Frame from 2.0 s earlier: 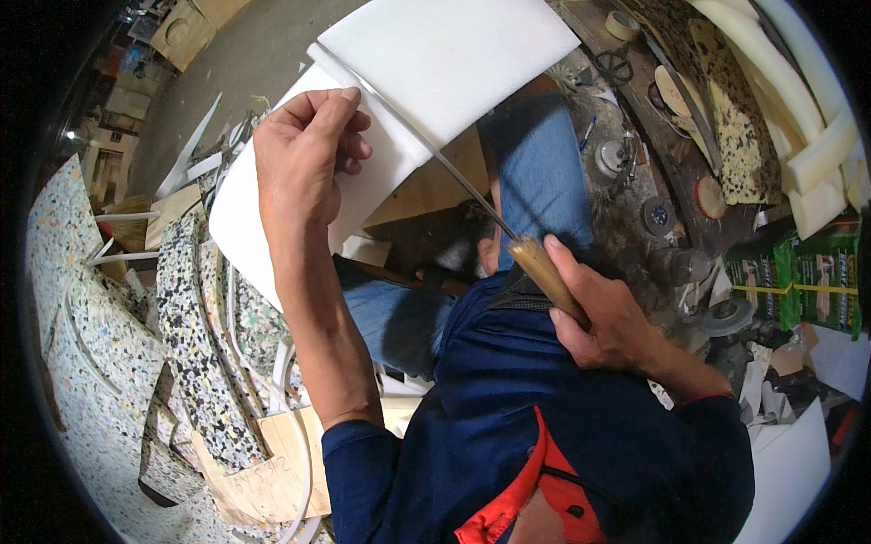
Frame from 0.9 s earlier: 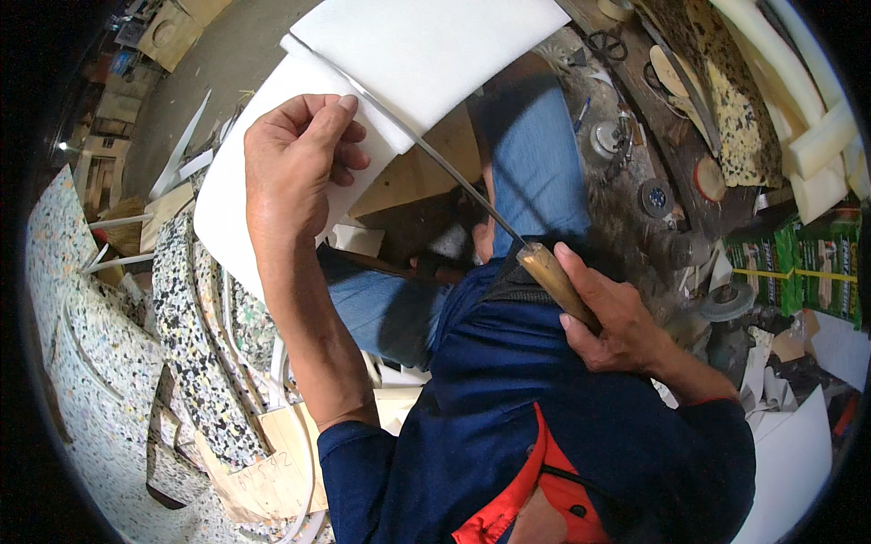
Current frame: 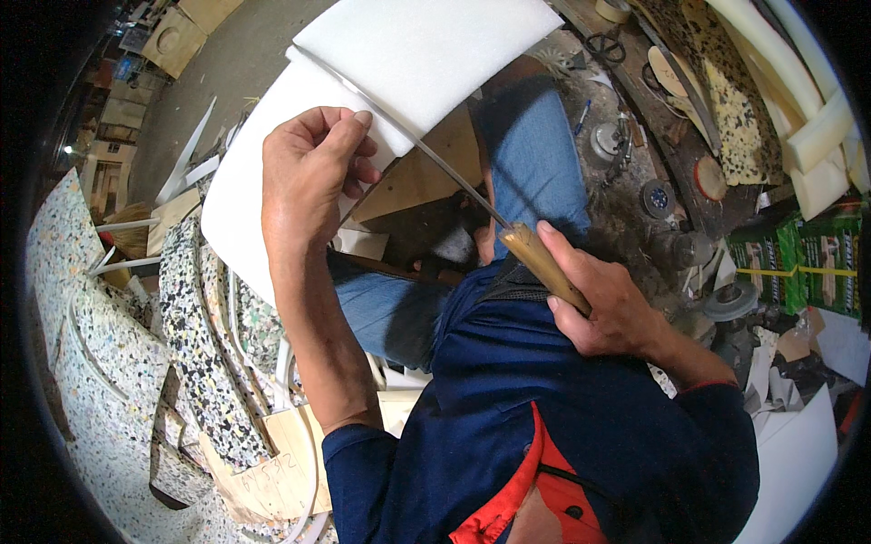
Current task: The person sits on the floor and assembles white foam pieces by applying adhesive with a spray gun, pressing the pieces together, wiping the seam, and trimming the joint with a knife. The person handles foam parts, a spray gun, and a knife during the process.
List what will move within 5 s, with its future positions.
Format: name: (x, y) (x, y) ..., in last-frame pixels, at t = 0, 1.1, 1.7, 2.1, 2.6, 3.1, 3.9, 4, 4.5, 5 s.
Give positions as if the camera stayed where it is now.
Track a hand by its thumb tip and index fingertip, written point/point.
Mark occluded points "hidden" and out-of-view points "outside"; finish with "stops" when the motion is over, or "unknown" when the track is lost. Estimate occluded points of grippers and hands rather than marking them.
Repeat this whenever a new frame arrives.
long knife with wooden handle: (460, 180) (489, 201) (494, 207) (491, 205) (494, 209) (683, 151) (625, 218) stops
thin white foam strip: (357, 99) (360, 99) (368, 110) (368, 110) (370, 114) (126, 249) hidden hidden hidden hidden
white foam piece: (426, 49) (426, 49) (426, 49) (426, 49) (426, 49) (426, 49) (426, 49) (426, 49) (442, 46) (444, 50)
left hand: (361, 112)/(365, 127) (389, 133)/(388, 145) (383, 135)/(390, 149) (380, 132)/(388, 145) (379, 133)/(384, 148) (121, 275)/(135, 261) (236, 200)/(209, 185) (244, 109)/(213, 88) (369, 10)/(360, 15) (368, 21)/(367, 22)
right hand: (558, 299)/(550, 218) (579, 319)/(574, 245) (581, 325)/(574, 247) (580, 320)/(573, 244) (583, 320)/(574, 246) (656, 256)/(663, 232) (659, 198)/(673, 185) (660, 126)/(670, 97) (473, 129)/(416, 63) (464, 110)/(411, 98)

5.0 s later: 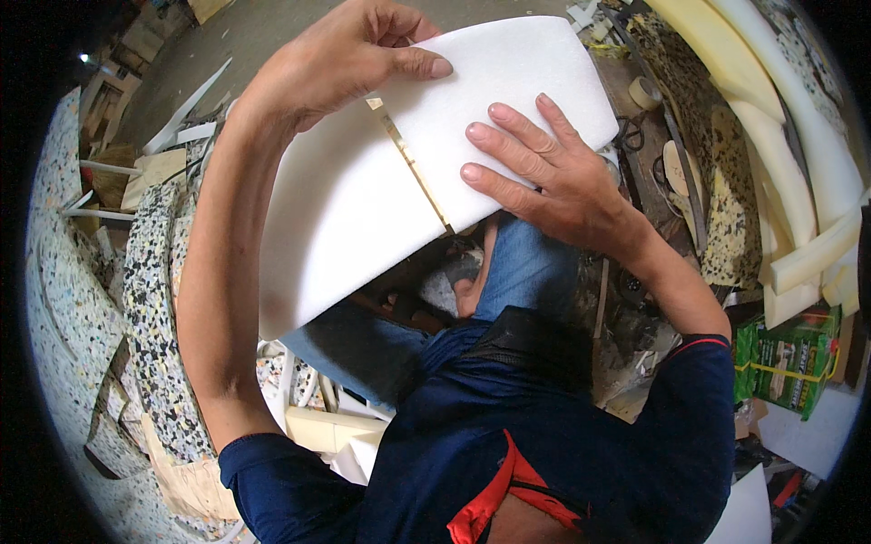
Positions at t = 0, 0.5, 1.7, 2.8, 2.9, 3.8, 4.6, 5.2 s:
white foam piece: (497, 116) (496, 114) (493, 115) (496, 113) (497, 114) (497, 114) (512, 106) (485, 106)
white foam piece: (347, 218) (347, 218) (347, 218) (347, 218) (347, 218) (335, 196) (347, 193) (353, 202)
left hand: (452, 75)/(443, 67) (448, 80)/(438, 72) (440, 77)/(433, 71) (427, 82)/(420, 78) (428, 81)/(421, 77) (416, 82)/(414, 77) (392, 89)/(388, 89) (393, 88)/(383, 89)
right hand: (507, 197)/(465, 173) (497, 205)/(486, 188) (502, 216)/(507, 212) (485, 218)/(484, 213) (486, 218)/(488, 214) (440, 241)/(437, 109) (394, 291)/(382, 137) (508, 105)/(559, 38)

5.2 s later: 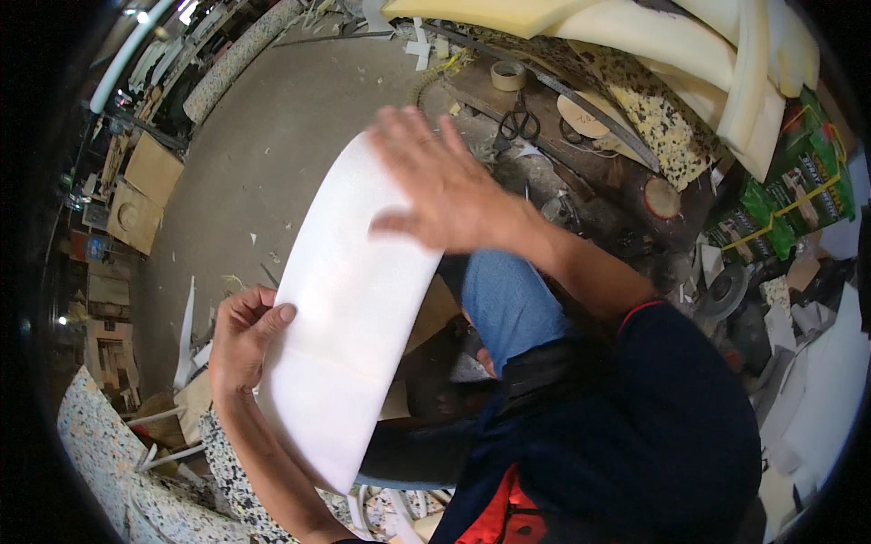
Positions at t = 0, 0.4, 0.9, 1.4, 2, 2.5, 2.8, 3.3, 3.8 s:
white foam piece: (374, 238) (387, 233) (356, 268) (345, 290) (341, 284) (353, 272) (354, 255) (356, 260) (352, 266)
white foam piece: (324, 401) (328, 391) (315, 412) (317, 420) (313, 420) (319, 417) (316, 414) (320, 413) (320, 407)
left hand: (294, 305)/(290, 307) (298, 304)/(295, 310) (296, 293)/(300, 314) (272, 298)/(282, 303) (278, 335)/(269, 312) (286, 310)/(295, 328) (285, 308)/(291, 331) (280, 307)/(289, 325) (369, 396)/(303, 377)
right hand: (367, 258)/(365, 155) (399, 144)/(394, 126) (369, 207)/(347, 130) (366, 404)/(303, 304) (365, 418)/(308, 321) (368, 405)/(311, 320) (367, 406)/(304, 330) (377, 415)/(313, 331) (394, 421)/(329, 319)

